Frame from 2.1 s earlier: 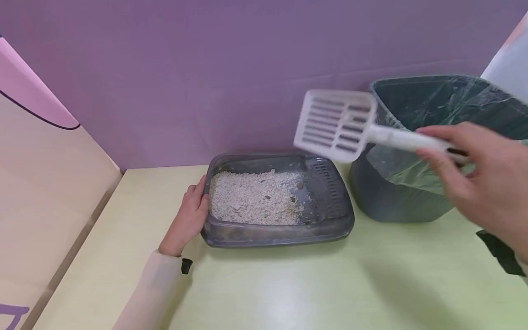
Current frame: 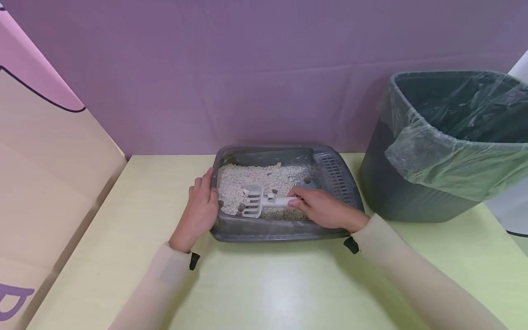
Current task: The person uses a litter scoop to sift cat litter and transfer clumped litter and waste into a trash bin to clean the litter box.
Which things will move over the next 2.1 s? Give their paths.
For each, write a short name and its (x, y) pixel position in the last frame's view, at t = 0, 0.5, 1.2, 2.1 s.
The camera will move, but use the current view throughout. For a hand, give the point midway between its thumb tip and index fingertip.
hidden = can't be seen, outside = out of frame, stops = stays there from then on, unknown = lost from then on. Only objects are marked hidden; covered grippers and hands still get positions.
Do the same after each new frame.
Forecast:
white slotted litter scoop: (262, 201) (274, 179) (279, 177) hidden
right hand: (298, 202) (319, 191) (322, 188) unknown

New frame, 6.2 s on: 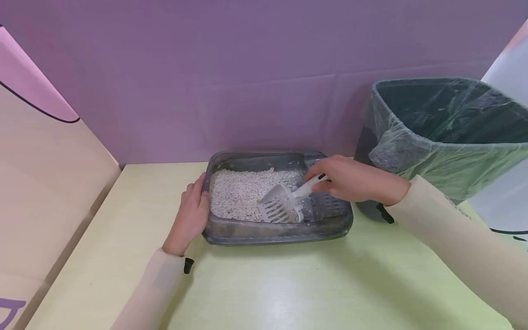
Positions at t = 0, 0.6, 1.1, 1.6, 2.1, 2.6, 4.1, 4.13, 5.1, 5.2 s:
white slotted litter scoop: (287, 200) (259, 211) (255, 209) (257, 188) (262, 176) (265, 180) hidden hidden hidden (318, 165)
right hand: (317, 188) (291, 214) (289, 209) (301, 194) (306, 187) (306, 188) unknown

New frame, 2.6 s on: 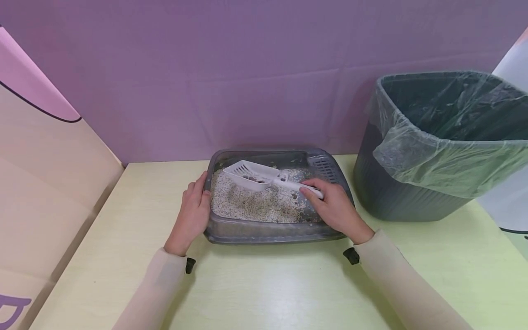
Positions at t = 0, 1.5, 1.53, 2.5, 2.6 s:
white slotted litter scoop: (266, 179) hidden hidden hidden (319, 163)

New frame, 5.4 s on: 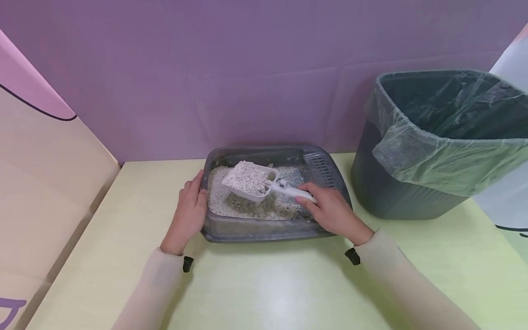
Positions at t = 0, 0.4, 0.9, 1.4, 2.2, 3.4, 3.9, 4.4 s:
white slotted litter scoop: (263, 183) (270, 171) (270, 169) (271, 177) (286, 181) (278, 171) (280, 159) (280, 164)
right hand: (305, 195) (311, 189) (311, 190) (309, 191) (323, 185) (320, 184) (323, 178) (325, 179)

